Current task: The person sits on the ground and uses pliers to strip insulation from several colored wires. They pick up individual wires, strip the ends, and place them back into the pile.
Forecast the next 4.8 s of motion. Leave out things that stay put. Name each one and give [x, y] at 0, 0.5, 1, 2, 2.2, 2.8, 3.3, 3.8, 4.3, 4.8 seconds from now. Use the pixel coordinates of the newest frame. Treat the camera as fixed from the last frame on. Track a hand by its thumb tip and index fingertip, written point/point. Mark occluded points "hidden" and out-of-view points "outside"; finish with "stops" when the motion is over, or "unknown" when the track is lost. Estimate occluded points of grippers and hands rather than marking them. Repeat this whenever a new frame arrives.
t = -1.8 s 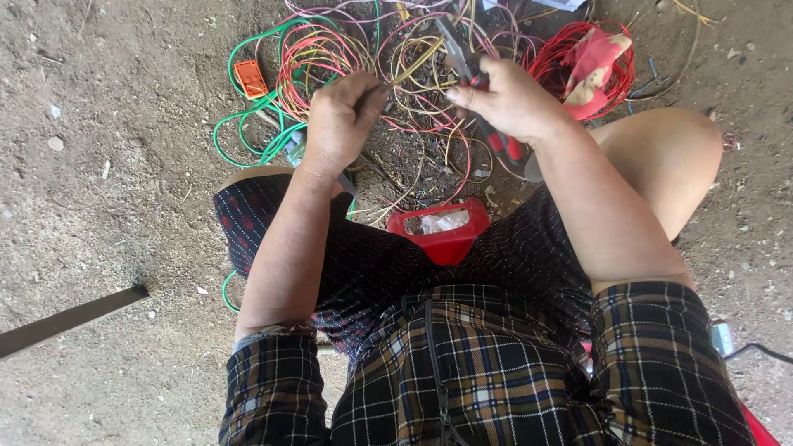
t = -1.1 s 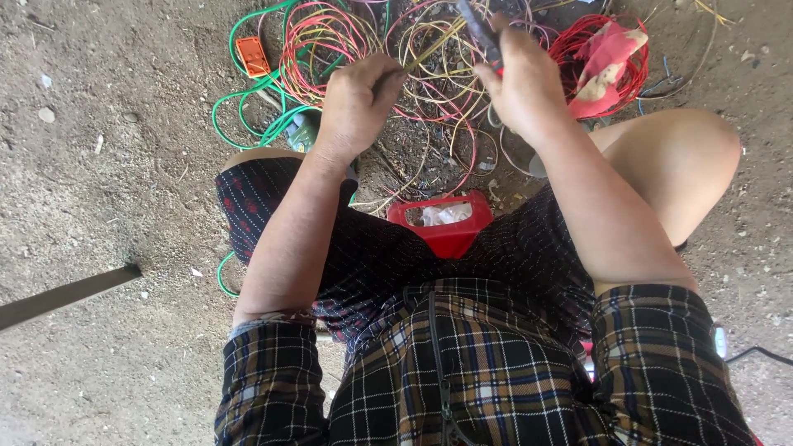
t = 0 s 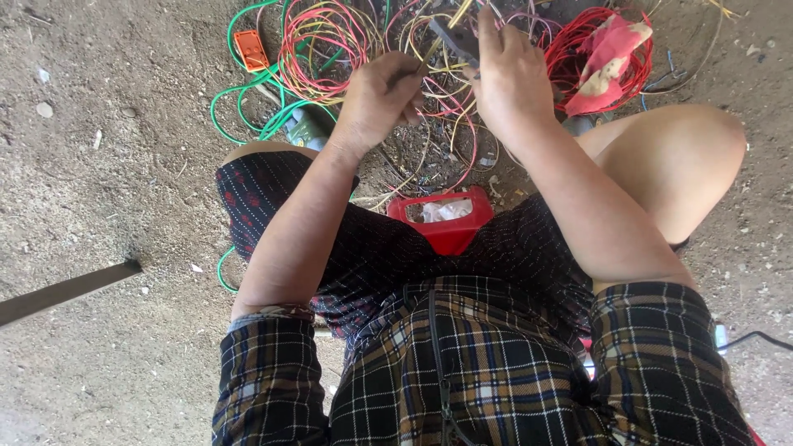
red and black handled pliers: [477, 57] [480, 55] [482, 58] [472, 93] [471, 72] [462, 81] [469, 88] [470, 69] [498, 66] [477, 88]
yellowish-tan wire: [431, 52] [436, 52] [438, 55] [435, 66] [433, 66] [429, 71] [432, 75] [429, 76] [448, 69] [430, 61]
left hand: [418, 80]/[426, 77] [423, 76]/[433, 79] [425, 81]/[434, 77] [428, 87]/[431, 83] [425, 83]/[433, 70] [426, 91]/[435, 84] [429, 91]/[435, 90] [423, 88]/[435, 84] [436, 88]/[446, 63] [421, 73]/[437, 73]
right hand: [469, 72]/[482, 12] [473, 68]/[485, 12] [472, 79]/[482, 20] [454, 113]/[448, 74] [468, 92]/[473, 31] [464, 94]/[469, 37] [457, 111]/[457, 68] [476, 79]/[479, 28] [472, 80]/[476, 41] [453, 104]/[453, 97]

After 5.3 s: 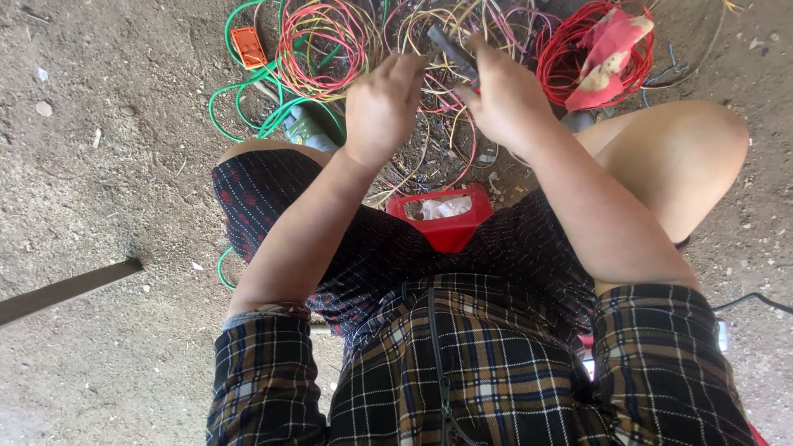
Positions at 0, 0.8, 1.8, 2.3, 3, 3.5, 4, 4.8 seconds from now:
red and black handled pliers: [476, 77] [479, 79] [498, 67] [492, 69] [527, 36] [528, 59] [491, 69] [473, 87]
left hand: [419, 63]/[423, 66] [414, 65]/[414, 73] [423, 72]/[436, 77] [416, 71]/[424, 87] [421, 72]/[428, 75] [424, 67]/[442, 59] [429, 73]/[444, 67] [424, 69]/[436, 67]
right hand: [456, 90]/[470, 42] [453, 91]/[457, 60] [477, 87]/[478, 60] [471, 83]/[489, 46] [507, 35]/[529, 16] [499, 39]/[500, 41] [464, 81]/[473, 61] [449, 98]/[451, 73]

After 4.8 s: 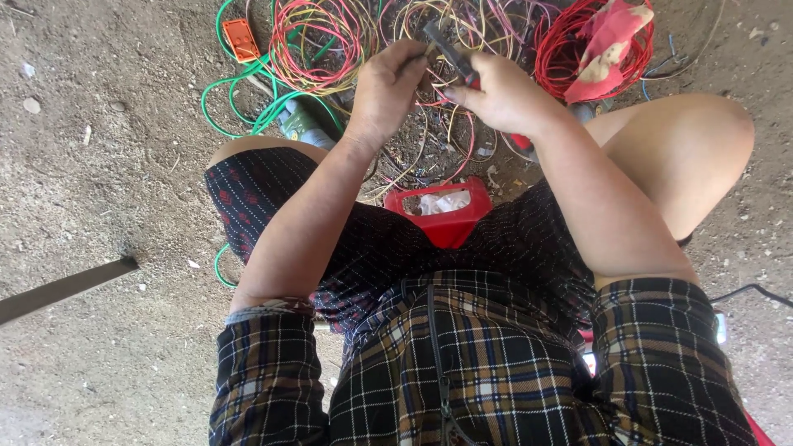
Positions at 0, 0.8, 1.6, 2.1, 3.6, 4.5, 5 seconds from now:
red and black handled pliers: [471, 81] [461, 82] [476, 69] [481, 63] [512, 48] [538, 60] [516, 70]
yellowish-tan wire: [426, 51] [423, 56] [430, 58] [435, 57] [439, 56] [381, 38] [377, 85]
left hand: [420, 62]/[433, 60] [419, 63]/[432, 63] [417, 74]/[432, 60] [429, 68]/[435, 55] [426, 75]/[444, 78] [373, 48]/[386, 49] [344, 55]/[355, 60]
right hand: [447, 92]/[449, 66] [448, 99]/[455, 62] [455, 89]/[454, 57] [460, 78]/[469, 47] [482, 55]/[488, 49] [510, 18]/[508, 16] [489, 52]/[487, 47]

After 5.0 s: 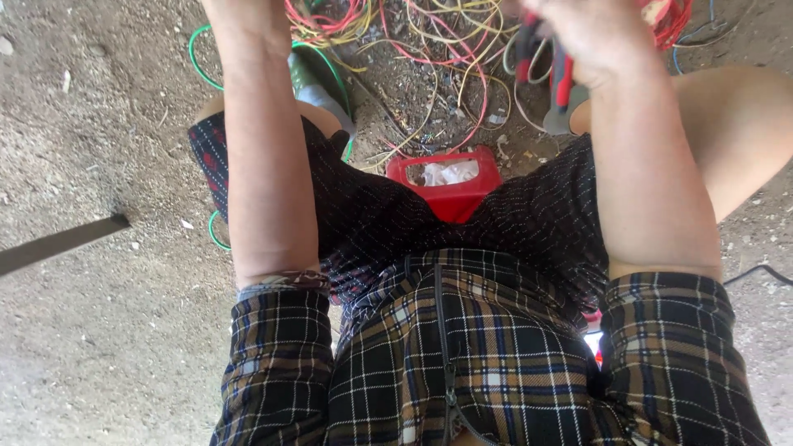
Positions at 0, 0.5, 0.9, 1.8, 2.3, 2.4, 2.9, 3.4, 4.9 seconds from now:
red and black handled pliers: [548, 31] [408, 92] [419, 85] [468, 54] outside outside outside [576, 1] [522, 32]
yellowish-tan wire: [387, 41] [381, 86] [370, 56] outside outside outside [499, 10] [518, 20] outside
left hand: [349, 2]/[362, 9] [318, 73]/[330, 76] [299, 37]/[311, 37] outside outside outside [237, 37]/[277, 21] [488, 57]/[498, 60] outside
right hand: [519, 7]/[517, 1] [398, 98]/[375, 79] [396, 74]/[388, 79] [453, 24]/[448, 27] outside outside outside outside [500, 16]/[498, 11]

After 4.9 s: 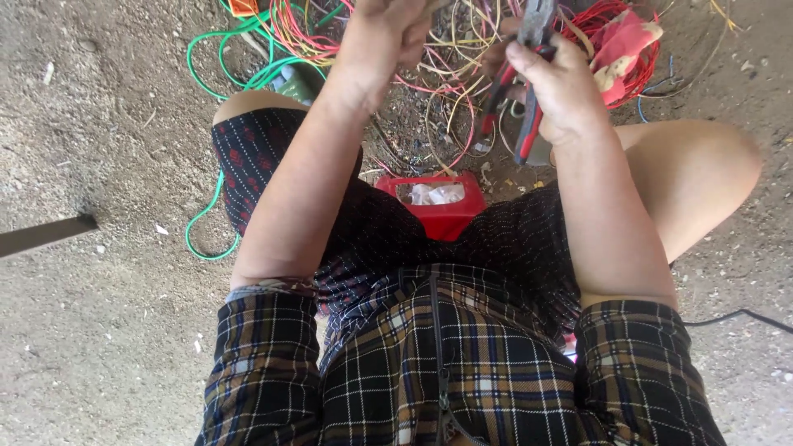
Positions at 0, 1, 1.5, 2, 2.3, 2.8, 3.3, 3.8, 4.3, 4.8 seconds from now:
red and black handled pliers: [527, 64] [503, 73] [486, 87] [491, 82] [500, 65] [512, 68] [497, 69] [495, 72] [511, 55] [508, 60]
yellowish-tan wire: [440, 10] [472, 34] [419, 28] outside [392, 73] outside outside [419, 87] outside outside
left hand: [424, 1]/[411, 23] [459, 32]/[445, 59] outside/[352, 13] outside outside outside/[396, 12] outside/[420, 9] outside outside outside
right hand: [508, 49]/[506, 44] [474, 83]/[475, 64] [465, 89]/[462, 85] [475, 74]/[471, 75] [480, 76]/[467, 53] [490, 82]/[486, 59] [484, 82]/[485, 57] [491, 94]/[488, 27] [499, 78]/[514, 12] [490, 76]/[490, 35]

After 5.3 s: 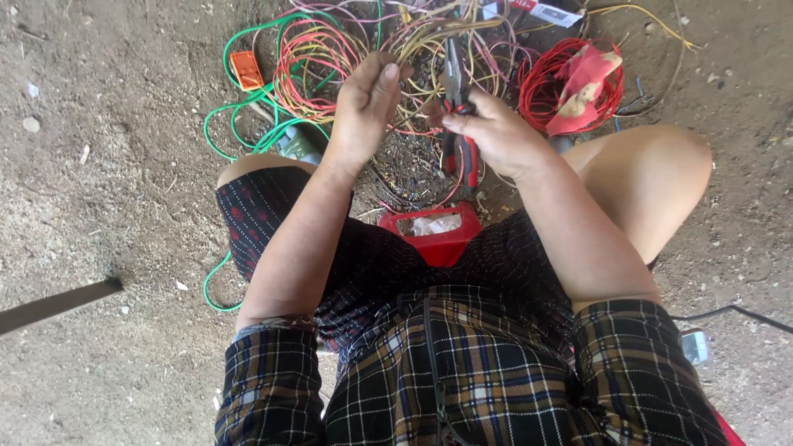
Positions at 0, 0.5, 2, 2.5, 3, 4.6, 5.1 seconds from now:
red and black handled pliers: [458, 114] [462, 113] [446, 131] [481, 109] [455, 170] [466, 69] hidden
yellowish-tan wire: [419, 45] [422, 51] [408, 93] [349, 83] hidden [259, 76] [314, 65]
left hand: [396, 70]/[406, 80] [407, 79]/[418, 84] [403, 104]/[403, 126] [328, 74]/[336, 85] unknown
right hand: [444, 121]/[435, 110] [443, 123]/[434, 105] [440, 145]/[419, 127] [471, 124]/[468, 93] [455, 180]/[464, 182] [443, 72]/[442, 54] unknown

